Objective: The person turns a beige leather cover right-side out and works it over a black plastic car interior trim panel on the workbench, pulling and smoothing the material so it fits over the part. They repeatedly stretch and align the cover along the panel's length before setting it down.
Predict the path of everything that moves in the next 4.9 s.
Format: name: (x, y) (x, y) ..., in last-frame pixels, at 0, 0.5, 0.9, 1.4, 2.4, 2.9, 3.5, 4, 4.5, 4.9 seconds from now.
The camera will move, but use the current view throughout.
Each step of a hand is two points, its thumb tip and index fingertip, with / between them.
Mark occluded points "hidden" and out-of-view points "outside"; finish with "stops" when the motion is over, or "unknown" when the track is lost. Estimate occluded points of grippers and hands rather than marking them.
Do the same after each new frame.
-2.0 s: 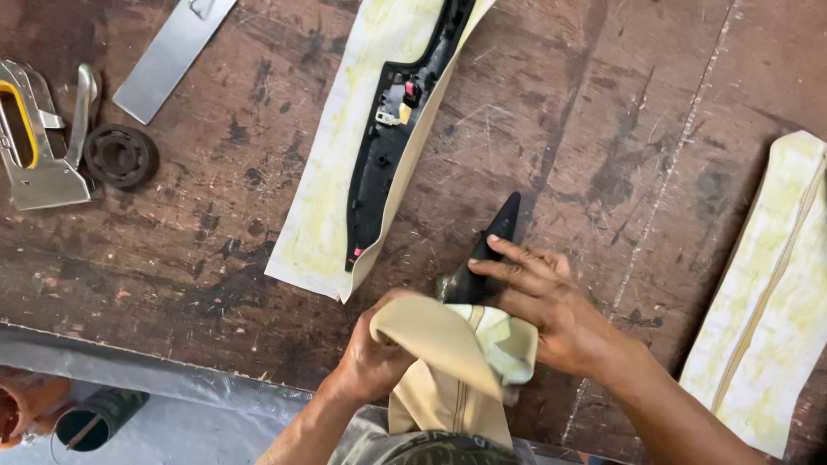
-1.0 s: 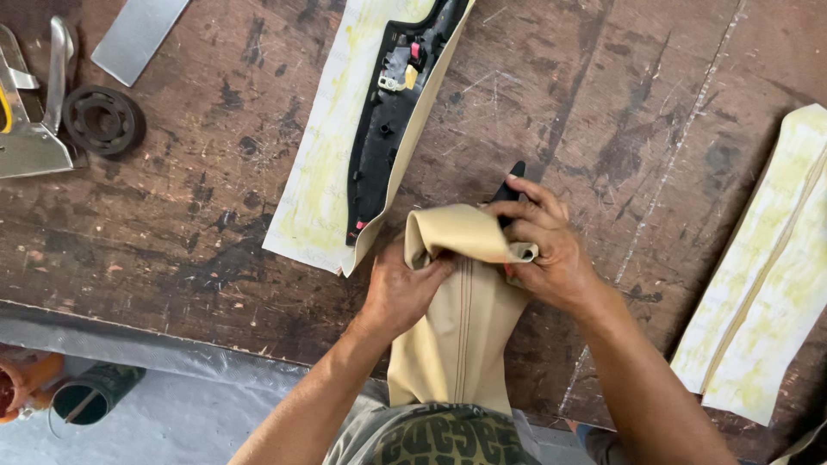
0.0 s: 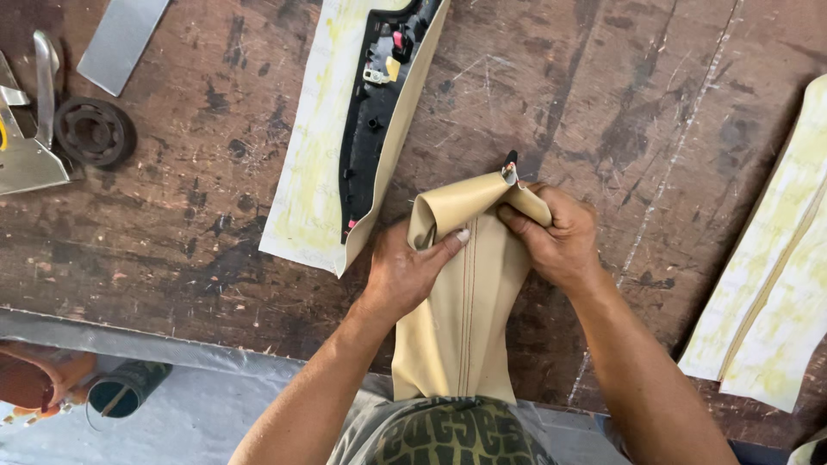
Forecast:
beige stitched leather cover: (465, 282) (462, 270) (466, 274) (466, 285) (464, 287) (464, 284) (469, 275) (468, 268) (469, 258) (469, 261)
left hand: (462, 238)/(452, 225) (462, 228)/(457, 216) (472, 234)/(468, 213) (477, 271)/(461, 223) (458, 241)/(450, 227) (462, 240)/(460, 223) (465, 226)/(462, 211) (460, 216)/(458, 208) (468, 220)/(460, 212) (469, 208)/(469, 192)
right hand: (505, 214)/(510, 206) (497, 201)/(506, 193) (486, 231)/(504, 205) (483, 230)/(487, 211) (485, 244)/(491, 224) (495, 241)/(505, 228) (489, 228)/(497, 197) (494, 213)/(497, 193) (493, 211)/(495, 197) (501, 212)/(501, 195)

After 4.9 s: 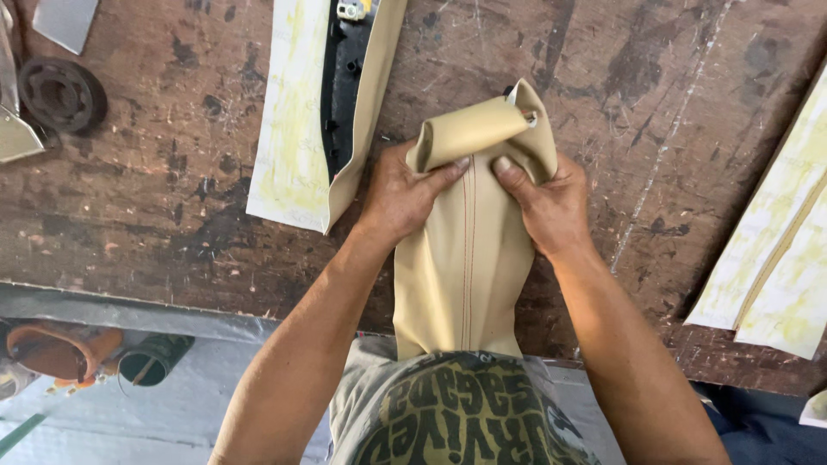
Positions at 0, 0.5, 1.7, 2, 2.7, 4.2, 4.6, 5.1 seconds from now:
beige stitched leather cover: (468, 222) (452, 234) (457, 222) (459, 233) (465, 205) (473, 206) (469, 213) (475, 208)
left hand: (465, 165)/(465, 147) (466, 157)/(465, 144) (457, 133)/(424, 68) (476, 197)/(490, 168) (472, 171)/(471, 144) (466, 170)/(464, 154) stops
right hand: (501, 168)/(501, 150) (489, 192)/(481, 167) (461, 151)/(490, 158) (466, 164)/(491, 163) (502, 106)/(508, 110) (525, 98)/(552, 80) (519, 134)/(520, 116) (531, 111)/(518, 79)

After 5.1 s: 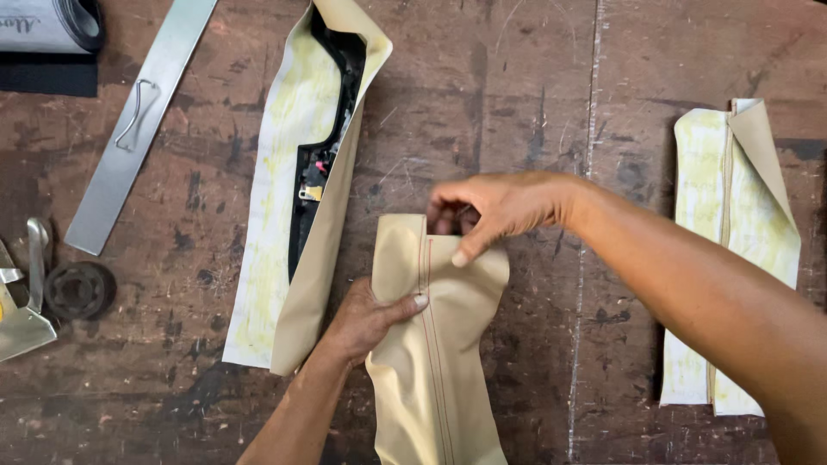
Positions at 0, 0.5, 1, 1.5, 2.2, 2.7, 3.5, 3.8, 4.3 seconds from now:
beige stitched leather cover: (433, 338) (424, 336) (425, 337) (421, 344) (425, 341) (423, 353) (416, 361) (413, 363) (414, 348)
left hand: (422, 301)/(425, 284) (415, 302)/(416, 284) (397, 323)/(405, 308) (390, 346)/(395, 322) (399, 327)/(399, 312) (391, 373)/(394, 348) (395, 366)/(393, 336) (369, 318)/(368, 284) (363, 277)/(377, 261)
right hand: (457, 261)/(445, 234) (442, 229)/(448, 225) (472, 249)/(466, 243) (470, 244)/(467, 238) (455, 324)/(441, 306) (457, 331)/(444, 312) (462, 323)/(466, 297) (456, 323)/(463, 282) (442, 245)/(441, 234)

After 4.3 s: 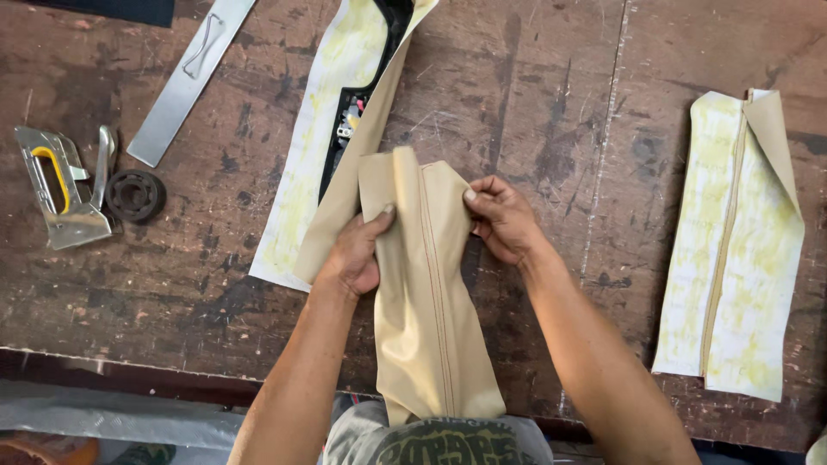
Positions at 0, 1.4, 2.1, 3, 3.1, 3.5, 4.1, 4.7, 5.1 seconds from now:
beige stitched leather cover: (429, 284) (510, 452) outside (493, 296) (491, 294) (487, 401) (506, 282) (463, 256) (464, 238)
black plastic trim panel: hidden (435, 298) (318, 174) (305, 230) (320, 224) (418, 197) (459, 154) (465, 94) (480, 106)
left hand: (391, 208)/(404, 201) (426, 213)/(420, 193) (182, 22)/(180, 13) (317, 83)/(308, 51) (329, 99)/(326, 74) (424, 67)/(396, 15) (457, 97)/(457, 98) (435, 194)/(443, 182) (437, 194)/(447, 159)
right hand: (466, 192)/(465, 184) outside outside/(680, 430) (595, 243)/(632, 220) (587, 240)/(612, 229) outside (571, 193)/(536, 171) (519, 216)/(523, 206) (529, 279)/(526, 228)

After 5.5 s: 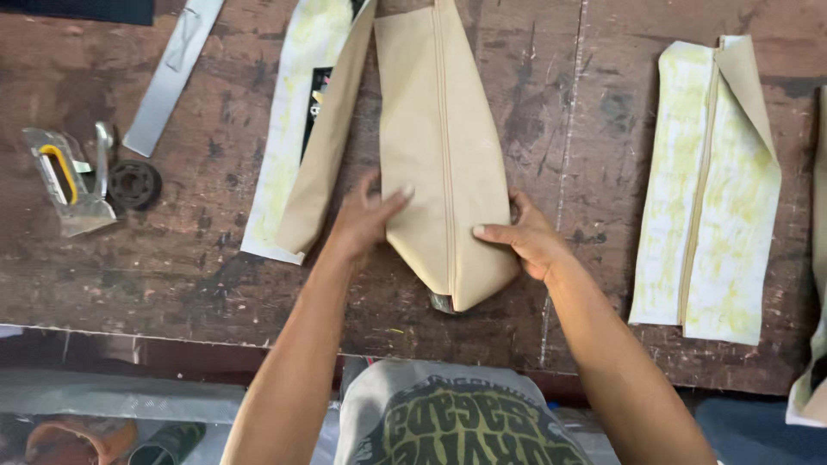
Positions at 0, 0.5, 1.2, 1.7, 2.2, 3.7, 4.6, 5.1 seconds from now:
beige stitched leather cover: (445, 155) (447, 172) (449, 198) (442, 194) (439, 181) (422, 205) (436, 198) (434, 198)
left hand: (410, 192)/(383, 176) (426, 246)/(423, 231) (431, 309)/(422, 296) (425, 316)/(424, 310) (423, 304)/(420, 293) (428, 320)/(421, 305) (406, 307)/(381, 297) (414, 280)/(413, 275)
right hand: (477, 229)/(492, 194) (479, 249)/(472, 220) (481, 288)/(486, 264) (462, 296)/(464, 277) (463, 291)/(452, 278) (432, 319)/(418, 305) (449, 307)/(475, 278) (462, 279)/(497, 255)

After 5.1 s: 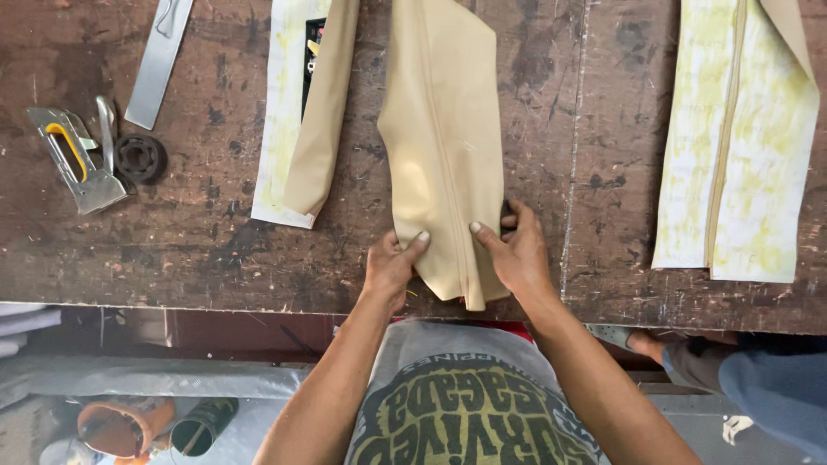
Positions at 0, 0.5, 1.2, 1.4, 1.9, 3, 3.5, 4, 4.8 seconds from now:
beige stitched leather cover: (443, 149) (432, 151) (435, 149) (431, 162) (439, 162) (448, 192) (452, 213) (442, 191) (432, 192)
left hand: (428, 235)/(426, 231) (420, 233)/(431, 228) (404, 214)/(423, 209) (399, 177)/(413, 180) (401, 183)/(407, 181) (410, 70)/(416, 40) (419, 134)/(441, 91) (418, 79)/(402, 61) (404, 81)/(397, 62)
right hand: (477, 231)/(513, 204) (477, 210)/(457, 205) (472, 212)/(455, 212) (467, 223)/(451, 221) (465, 231)/(461, 223) (479, 265)/(472, 259) (485, 270)/(481, 262) (478, 263)/(470, 257) (482, 264)/(478, 258)

